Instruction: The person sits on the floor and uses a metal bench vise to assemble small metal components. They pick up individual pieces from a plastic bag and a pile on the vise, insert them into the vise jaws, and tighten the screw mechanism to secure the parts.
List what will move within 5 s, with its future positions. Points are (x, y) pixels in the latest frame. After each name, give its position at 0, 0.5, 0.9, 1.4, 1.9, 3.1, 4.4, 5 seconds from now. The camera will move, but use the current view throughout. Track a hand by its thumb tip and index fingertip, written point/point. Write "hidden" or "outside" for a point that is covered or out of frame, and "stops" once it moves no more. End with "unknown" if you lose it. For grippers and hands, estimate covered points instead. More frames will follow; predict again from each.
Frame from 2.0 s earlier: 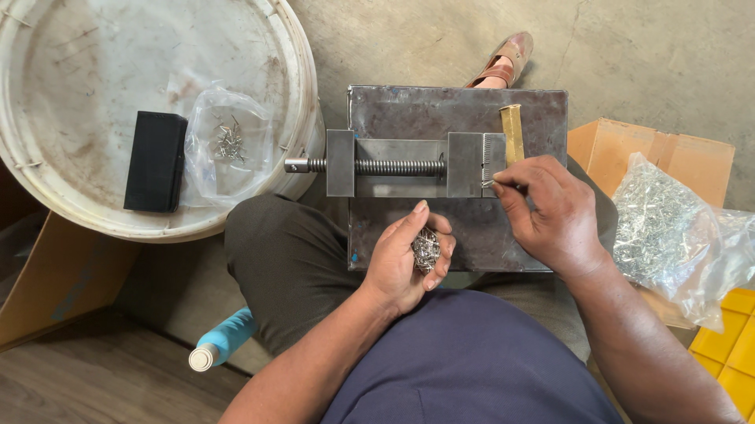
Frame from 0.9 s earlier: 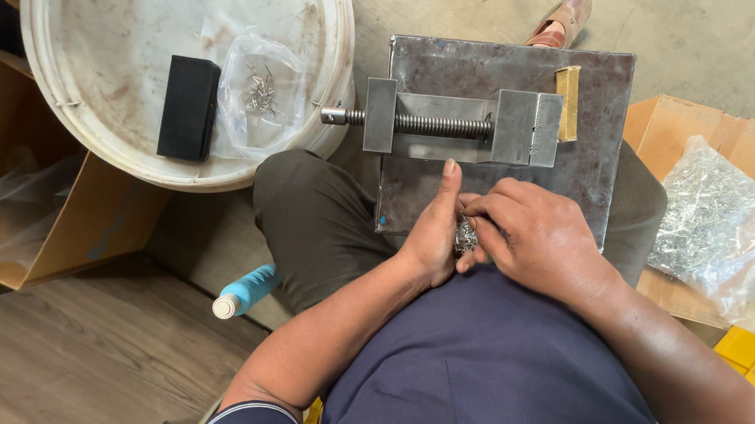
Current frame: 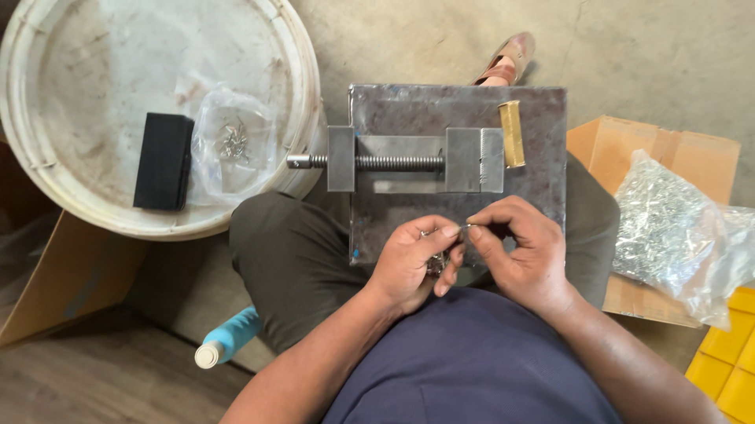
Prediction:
left hand: (448, 225)/(456, 239) (431, 211)/(447, 233) (416, 202)/(446, 231) (397, 196)/(459, 237) (405, 198)/(460, 244) (420, 196)/(458, 233) (456, 233)/(466, 248) (460, 236)/(466, 256)
right hand: (478, 224)/(481, 217) (502, 184)/(506, 178) (497, 188)/(499, 175) (444, 243)/(436, 224) (438, 244)/(430, 230) (453, 255)/(457, 248) (473, 242)/(471, 228) (479, 240)/(485, 233)

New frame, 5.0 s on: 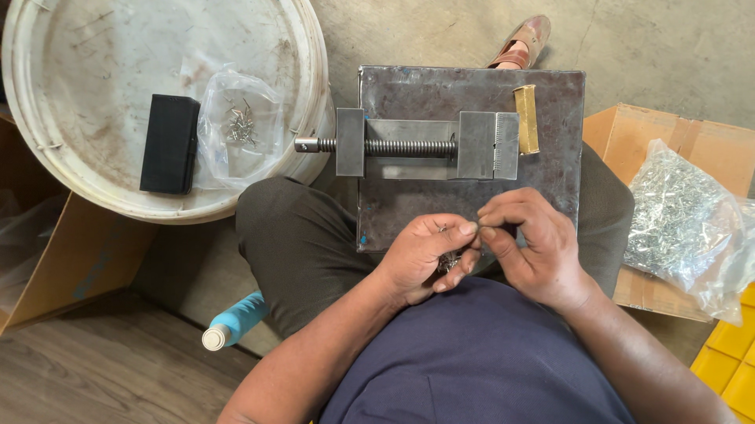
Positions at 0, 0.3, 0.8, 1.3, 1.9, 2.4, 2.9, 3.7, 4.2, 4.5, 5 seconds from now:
bunch of small metal pins: (448, 260) (437, 253) (450, 250) (445, 253) (435, 246) (438, 247) (440, 262) (427, 239) (433, 232) (433, 234) (435, 240)
left hand: (466, 224)/(472, 244) (454, 216)/(460, 234) (469, 215)/(475, 233) (460, 216)/(464, 233) (455, 212)/(459, 228) (458, 215)/(465, 228) (468, 233)/(469, 248) (438, 200)/(450, 219) (431, 188)/(455, 215) (429, 187)/(457, 214) (407, 181)/(460, 226)
right hand: (486, 227)/(492, 220) (515, 214)/(517, 206) (485, 235)/(494, 220) (484, 230)/(491, 220) (507, 186)/(509, 178) (510, 186)/(513, 173) (482, 235)/(476, 229) (508, 188)/(512, 181) (509, 181)/(509, 170) (480, 218)/(483, 206) (438, 226)/(433, 207)

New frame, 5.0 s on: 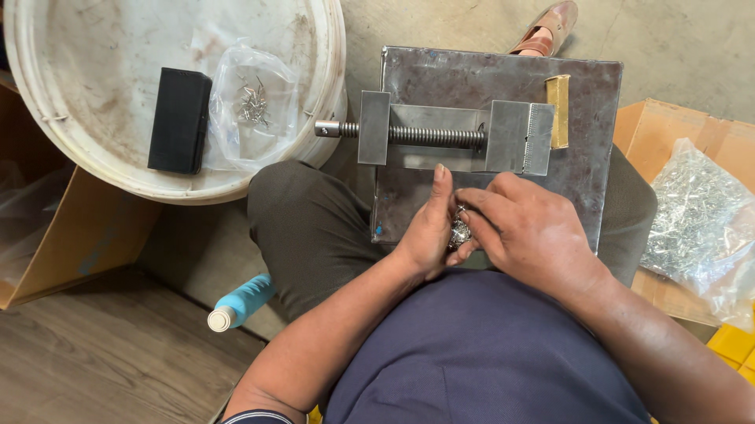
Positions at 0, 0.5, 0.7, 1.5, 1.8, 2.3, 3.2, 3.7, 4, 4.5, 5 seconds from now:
bunch of small metal pins: (459, 231) (462, 231) (463, 229) (454, 243) (454, 243) (460, 243) hidden hidden (461, 235) (459, 237) (445, 224)
left hand: (434, 169)/(484, 217) (469, 182)/(483, 220) (471, 186)/(483, 220) (477, 213)/(479, 227) (478, 212)/(481, 226) (481, 212)/(482, 225) (484, 220)/(494, 235) (484, 221)/(494, 233) (487, 228)/(495, 238) (489, 230)/(486, 235) (473, 212)/(479, 226)
right hand: (466, 217)/(462, 197) (477, 225)/(479, 215) (479, 226)/(483, 215) (491, 225)/(490, 208) (496, 222)/(498, 211) (506, 220)/(509, 209) (502, 231)/(508, 222) (501, 229)/(511, 221) (508, 221)/(521, 218) (506, 231)/(502, 225) (549, 183)/(558, 176)

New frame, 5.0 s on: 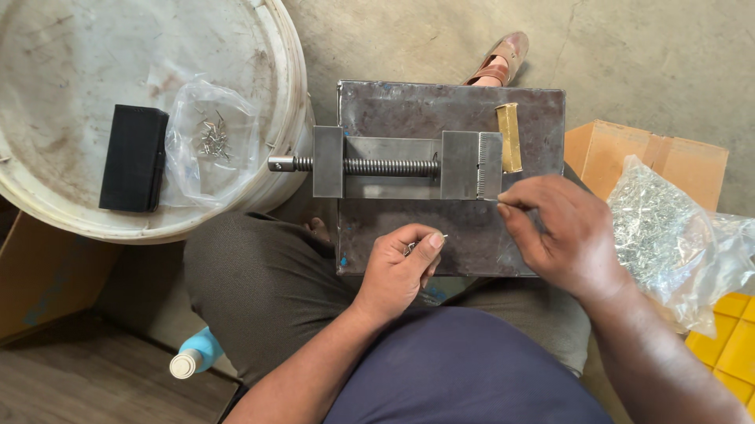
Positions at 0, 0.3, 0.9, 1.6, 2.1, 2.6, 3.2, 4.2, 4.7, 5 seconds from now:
left hand: (437, 236)/(444, 250) (438, 237)/(445, 251) (435, 236)/(448, 248) (450, 251)/(451, 263) (448, 255)/(452, 271) (438, 246)/(442, 264) stops
right hand: (504, 207)/(512, 200) (493, 205)/(500, 194) (485, 228)/(491, 214) (475, 249)/(478, 243) (456, 268)/(464, 251) (454, 262)/(457, 251) (491, 208)/(497, 202) (483, 207)/(483, 195) (479, 206)/(483, 190) (480, 206)/(496, 181)

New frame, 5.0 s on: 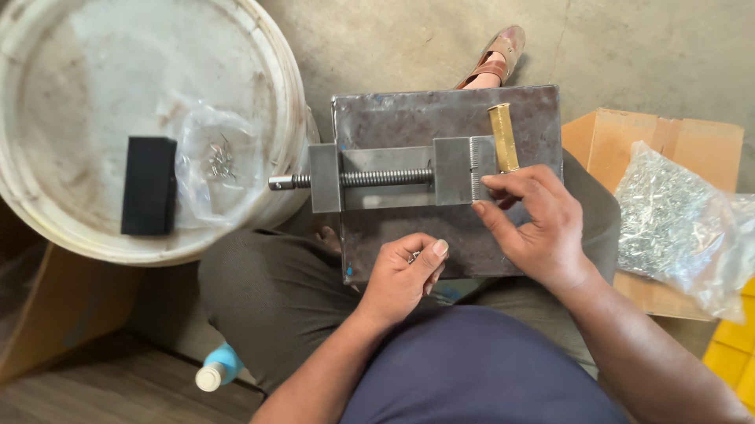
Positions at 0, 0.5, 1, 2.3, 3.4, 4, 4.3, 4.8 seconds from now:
bunch of small metal pins: (414, 257) hidden hidden (508, 216) stops
left hand: (440, 245)/(443, 264) (506, 244)/(490, 251) (547, 216)/(550, 207) (338, 221)/(342, 243) (284, 162)/(299, 160) (298, 146)/(296, 165) (296, 144)/(288, 168) (310, 134)/(296, 159)
right hand: (478, 205)/(491, 180) (587, 216)/(585, 201) (610, 222)/(590, 209) (578, 225)/(573, 215) (477, 212)/(481, 130) (481, 208)/(479, 132) (479, 209)/(480, 132) (410, 213)/(442, 111)

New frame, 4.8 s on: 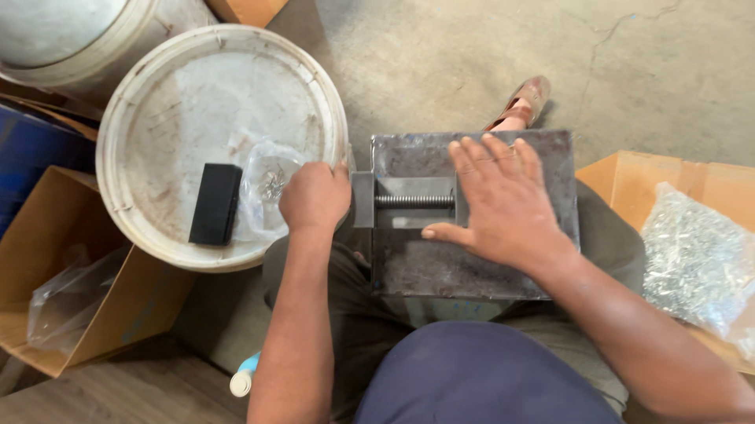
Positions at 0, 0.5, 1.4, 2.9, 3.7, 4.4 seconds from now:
steel bench vise: (432, 200) (434, 207) (423, 200) (411, 203) stops
thin steel handle rod: (331, 178) (336, 184) (314, 167) (306, 180) stops
left hand: (345, 162)/(332, 184) (352, 173)/(342, 200) (331, 163)/(321, 173) (494, 241)/(453, 166) stops
right hand: (429, 233)/(460, 144) (428, 251)/(433, 172) (494, 164)/(499, 129) (524, 102)/(512, 150) (517, 125)/(506, 160) (533, 144)/(515, 181)

